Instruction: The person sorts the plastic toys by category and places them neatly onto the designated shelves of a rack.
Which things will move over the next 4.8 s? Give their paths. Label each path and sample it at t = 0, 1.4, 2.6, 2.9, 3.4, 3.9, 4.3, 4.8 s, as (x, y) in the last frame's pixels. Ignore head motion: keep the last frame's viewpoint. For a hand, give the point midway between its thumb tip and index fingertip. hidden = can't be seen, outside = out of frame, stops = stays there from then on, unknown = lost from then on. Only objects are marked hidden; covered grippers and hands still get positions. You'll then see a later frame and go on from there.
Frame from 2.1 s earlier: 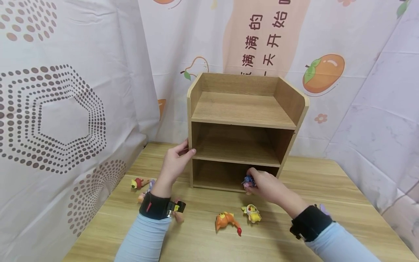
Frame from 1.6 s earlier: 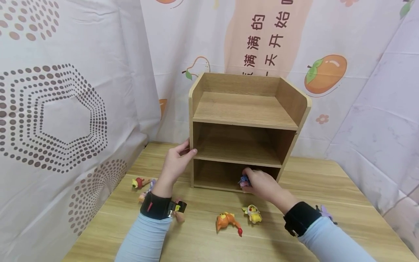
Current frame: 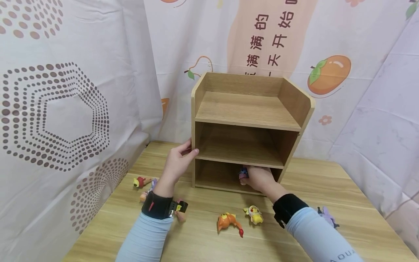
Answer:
right hand: (246, 177) (247, 180) (246, 174) (247, 176) (249, 182) (260, 180) (280, 170) (299, 157)

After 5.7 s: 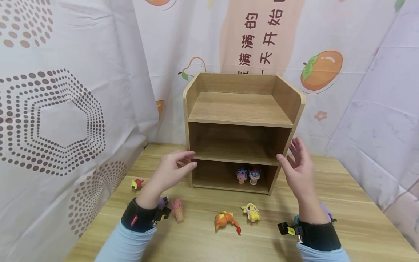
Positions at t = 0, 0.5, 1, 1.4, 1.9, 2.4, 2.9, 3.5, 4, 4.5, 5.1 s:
left hand: (199, 160) (190, 165) (175, 160) (167, 160) (159, 162) (152, 165) (149, 175) (145, 182) (143, 185) (143, 187) (142, 190)
right hand: (293, 146) (289, 148) (288, 147) (286, 147) (284, 153) stops

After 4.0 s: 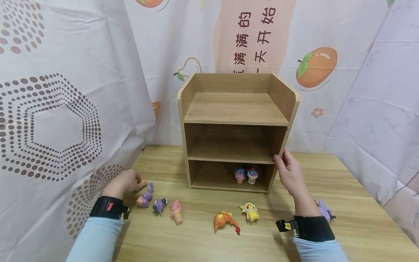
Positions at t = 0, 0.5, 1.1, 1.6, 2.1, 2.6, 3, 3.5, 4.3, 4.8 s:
yellow and red ice cream cone toy: (140, 185) (140, 184) (141, 184) (140, 183) (139, 178) (140, 170) (144, 166) (154, 166) (169, 170) (179, 174)
left hand: (141, 187) (141, 189) (140, 192) (140, 191) (141, 182) (144, 174) (147, 167) (160, 165) (177, 172) (188, 176)

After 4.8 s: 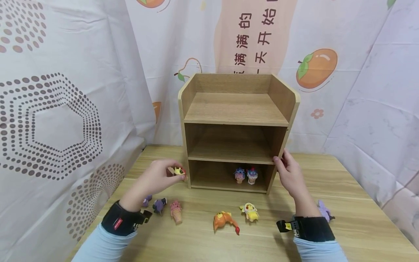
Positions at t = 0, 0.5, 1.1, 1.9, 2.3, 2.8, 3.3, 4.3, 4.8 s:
yellow and red ice cream cone toy: (180, 173) (193, 175) (205, 175) (215, 180) (218, 180) (222, 180) (225, 178) (227, 174) (228, 174)
left hand: (188, 176) (199, 179) (211, 178) (222, 183) (224, 182) (228, 182) (230, 179) (234, 177) (234, 175)

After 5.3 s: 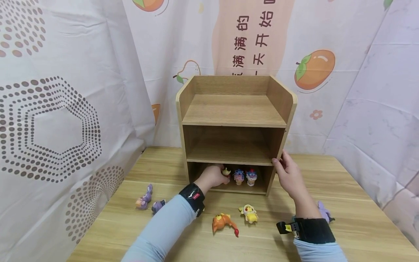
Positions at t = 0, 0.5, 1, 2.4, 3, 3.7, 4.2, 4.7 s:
left hand: (230, 176) (230, 175) (230, 176) (223, 185) (209, 185) (195, 191) (187, 193) (182, 199)

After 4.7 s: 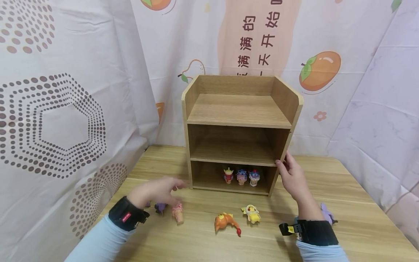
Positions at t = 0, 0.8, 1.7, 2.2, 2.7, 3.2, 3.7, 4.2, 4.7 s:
pink ice cream cone toy: (178, 213) (179, 211) (181, 211) (183, 211) (183, 207) (184, 198) (186, 191) (189, 185) (194, 183)
left hand: (186, 198) (183, 211) (181, 216) (183, 214) (185, 210) (186, 201) (188, 192) (192, 186) (197, 183)

